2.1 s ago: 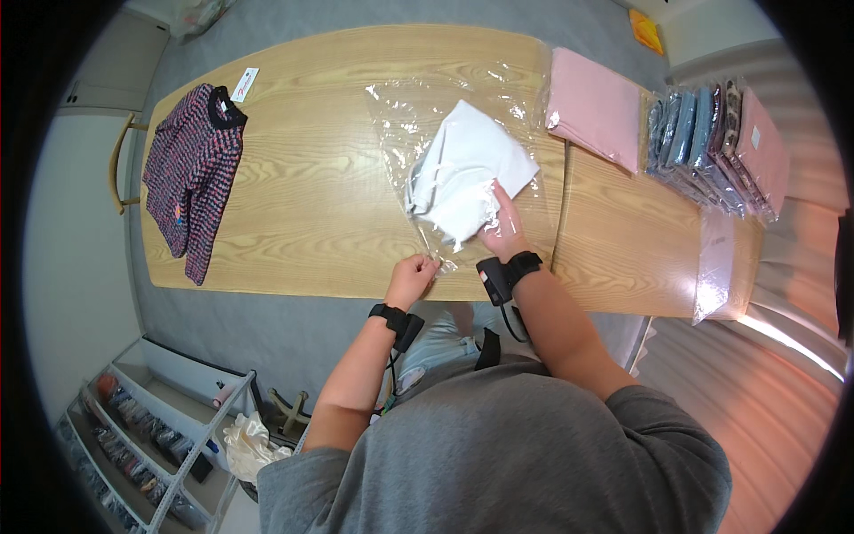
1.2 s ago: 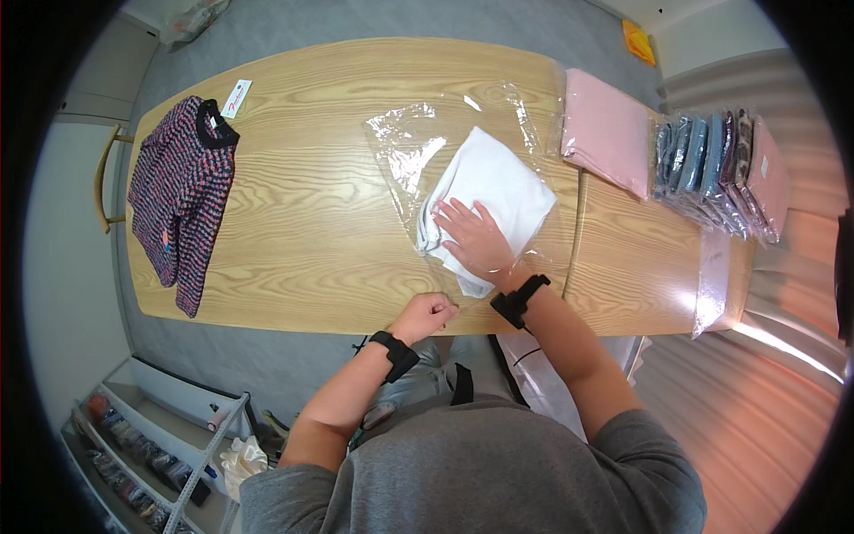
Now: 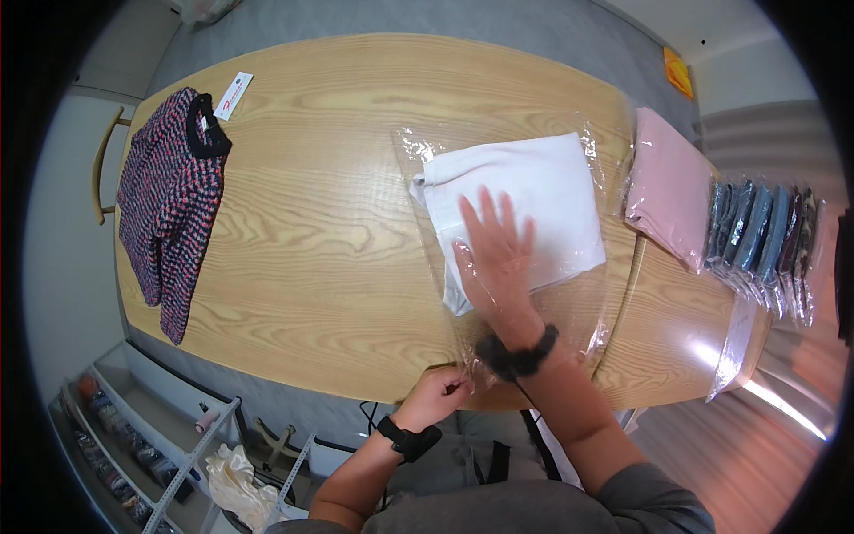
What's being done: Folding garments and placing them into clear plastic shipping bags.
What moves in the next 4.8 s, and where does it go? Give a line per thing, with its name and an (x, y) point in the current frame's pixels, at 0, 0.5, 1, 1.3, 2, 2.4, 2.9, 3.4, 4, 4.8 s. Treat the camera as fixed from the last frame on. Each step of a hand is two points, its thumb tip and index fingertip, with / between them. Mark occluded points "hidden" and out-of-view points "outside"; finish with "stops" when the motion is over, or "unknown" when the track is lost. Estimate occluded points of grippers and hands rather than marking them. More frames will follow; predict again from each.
folded white garment: (512, 214) (508, 182) (509, 181) (508, 185) (512, 191) (509, 188) (509, 189) (508, 190) (503, 188) (497, 198)
clear plastic bag: (507, 240) (511, 232) (513, 238) (510, 236) (508, 235) (509, 237) (507, 238) (506, 238) (503, 237) (492, 254)
left hand: (471, 386)/(466, 390) (469, 386)/(465, 390) (469, 386)/(465, 390) (460, 387)/(457, 393) (463, 386)/(455, 392) (462, 386)/(459, 391) (461, 386)/(462, 387) (458, 386)/(457, 391) (460, 384)/(455, 390) (404, 382)/(401, 387)
right hand: (445, 251)/(456, 201) (446, 243)/(459, 198) (460, 242)/(469, 201) (479, 227)/(497, 192) (450, 178)/(446, 126) (425, 223)/(440, 168) (450, 244)/(462, 238) (475, 260)/(468, 249) (462, 236)/(470, 200) (567, 415)/(556, 402)

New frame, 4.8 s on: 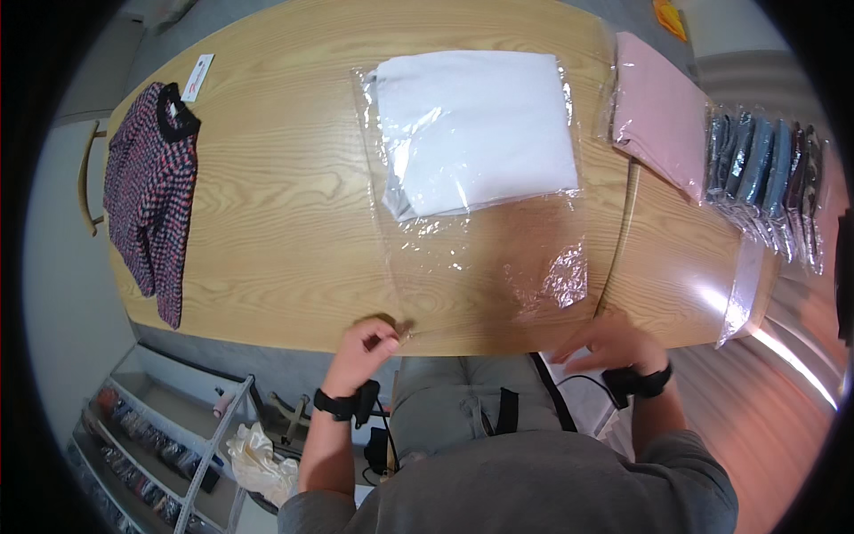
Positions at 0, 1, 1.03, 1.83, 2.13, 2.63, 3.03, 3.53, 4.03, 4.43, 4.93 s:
folded white garment: (476, 131) (473, 150) (473, 150) (469, 168) (469, 168) (471, 170) (468, 169) (469, 164) stops
clear plastic bag: (476, 190) (478, 204) (477, 204) (471, 197) (472, 193) (469, 172) (468, 169) (471, 163) (472, 160) (472, 161) (468, 156)
left hand: (395, 331)/(394, 337) (371, 268)/(407, 243) (373, 268)/(408, 243) (363, 235)/(373, 243) (359, 238)/(370, 245) (362, 213)/(369, 242) (361, 209)/(361, 223) (460, 207)/(457, 148) unknown
right hand: (569, 358)/(556, 345) (579, 246)/(553, 227) (577, 245)/(552, 226) (572, 224)/(567, 224) (575, 220)/(571, 220) (572, 209)/(566, 225) (483, 195)/(492, 155) (482, 183)/(493, 137) (480, 183)/(491, 138) (485, 173)/(497, 130) (484, 156)/(496, 115)

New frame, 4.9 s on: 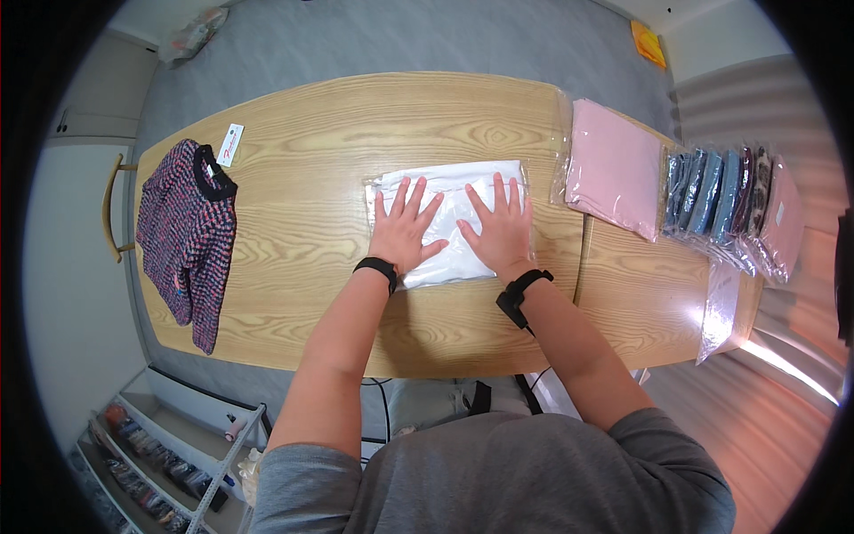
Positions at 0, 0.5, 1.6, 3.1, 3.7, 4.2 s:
folded white garment: (450, 222) (451, 223) (451, 218) (449, 220) (451, 292) (449, 298)
clear plastic bag: (450, 222) (451, 223) (451, 218) (449, 220) (448, 291) (446, 297)
left hand: (444, 241)/(440, 194) (444, 241)/(441, 195) (442, 246)/(438, 205) (384, 270)/(386, 264) (372, 244)/(374, 245) (366, 280)/(368, 290)
right hand: (463, 221)/(470, 188) (463, 222)/(470, 187) (458, 234)/(462, 199) (524, 268)/(520, 257) (535, 244)/(528, 246) (512, 260)/(509, 266)

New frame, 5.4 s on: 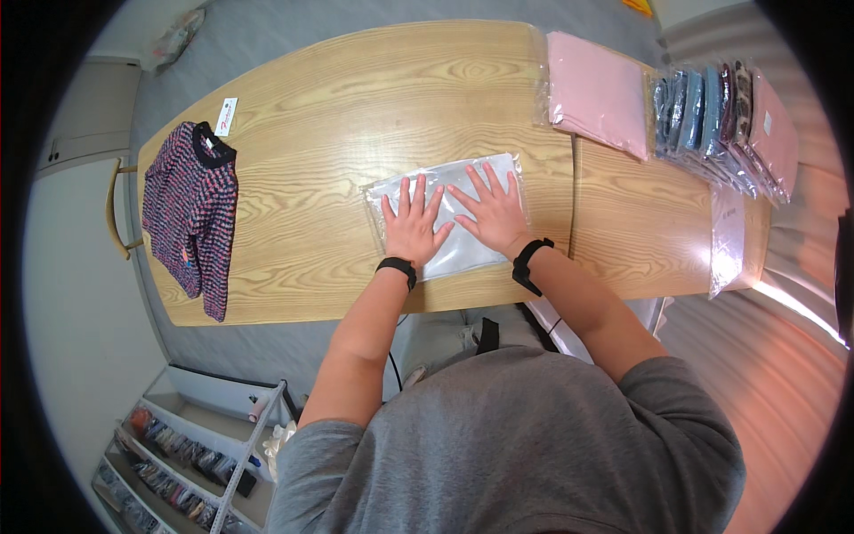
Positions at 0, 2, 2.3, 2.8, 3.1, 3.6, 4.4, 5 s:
folded white garment: (448, 216) (445, 221) (442, 213) (442, 213) (446, 214) (460, 201) (615, 150) (662, 100)
clear plastic bag: (448, 216) (445, 221) (442, 213) (442, 213) (446, 214) (460, 201) (615, 150) (662, 100)
left hand: (449, 224)/(439, 186) (446, 231)/(440, 193) (439, 228)/(431, 189) (435, 226)/(426, 188) (380, 218)/(367, 194) (393, 201)/(388, 205) (491, 124)/(480, 94) (456, 126)/(441, 104)
right hand: (458, 217)/(450, 187) (461, 240)/(450, 208) (461, 230)/(450, 200) (458, 230)/(448, 199) (495, 208)/(507, 177) (496, 191)/(509, 183) (617, 145)/(626, 142) (601, 146)/(603, 120)

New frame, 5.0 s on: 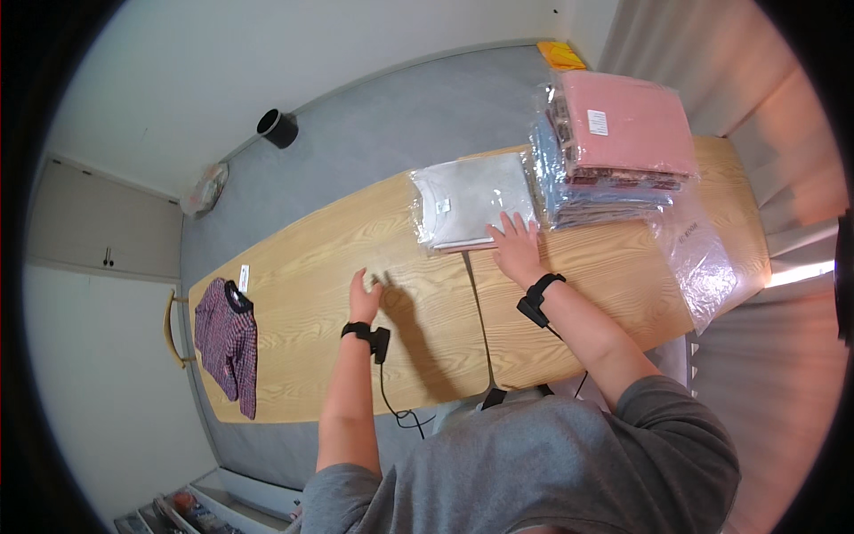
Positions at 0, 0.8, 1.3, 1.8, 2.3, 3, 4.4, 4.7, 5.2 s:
folded white garment: (475, 200) (355, 248) stops
clear plastic bag: (475, 200) (355, 246) stops
pink and navy knit sweater: (226, 342) (226, 342) (227, 344) (245, 422) outside (239, 519) (222, 413) (235, 394) (237, 400)
left hand: (377, 285)/(362, 270) (282, 364)/(265, 358) (288, 351)/(284, 348) (327, 429)/(322, 426) outside (131, 502)/(134, 500) (255, 445)/(254, 441) (247, 432)/(242, 423) (246, 441)/(242, 436)
right hand: (499, 251)/(490, 226) (496, 314)/(494, 309) (440, 366)/(439, 359) (433, 436)/(432, 426) (349, 448)/(348, 422) outside/(303, 530) (275, 421)/(277, 418) (288, 367)/(293, 355) (311, 376)/(325, 370)

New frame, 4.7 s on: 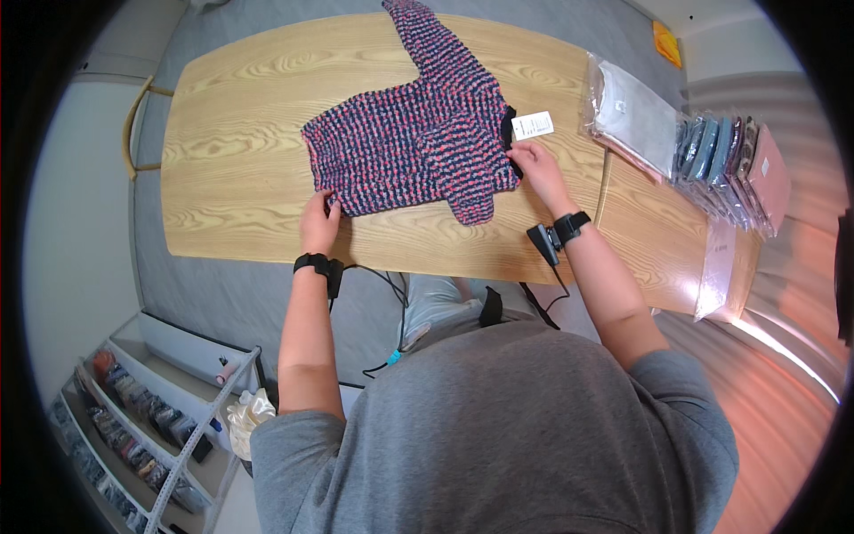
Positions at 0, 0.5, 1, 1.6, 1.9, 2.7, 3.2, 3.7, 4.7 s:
pink and navy knit sweater: (414, 144) (406, 153) (417, 170) (427, 170) (427, 171) (427, 164) (430, 171) (420, 173) (419, 173)
left hand: (331, 209)/(325, 196) (317, 222)/(314, 214) (334, 219)/(328, 214) (386, 208)/(385, 195) (494, 214)/(475, 190) (469, 195)/(462, 188) (324, 211)/(336, 189) (326, 232)/(328, 218) (378, 225)/(365, 195)
right hand: (507, 151)/(505, 145) (509, 173)/(518, 176) (506, 174)/(515, 160) (540, 185)/(539, 182) (505, 197)/(518, 188) (501, 198)/(511, 190) (508, 204)/(517, 194) (514, 206)/(520, 199) (458, 200)/(459, 172)

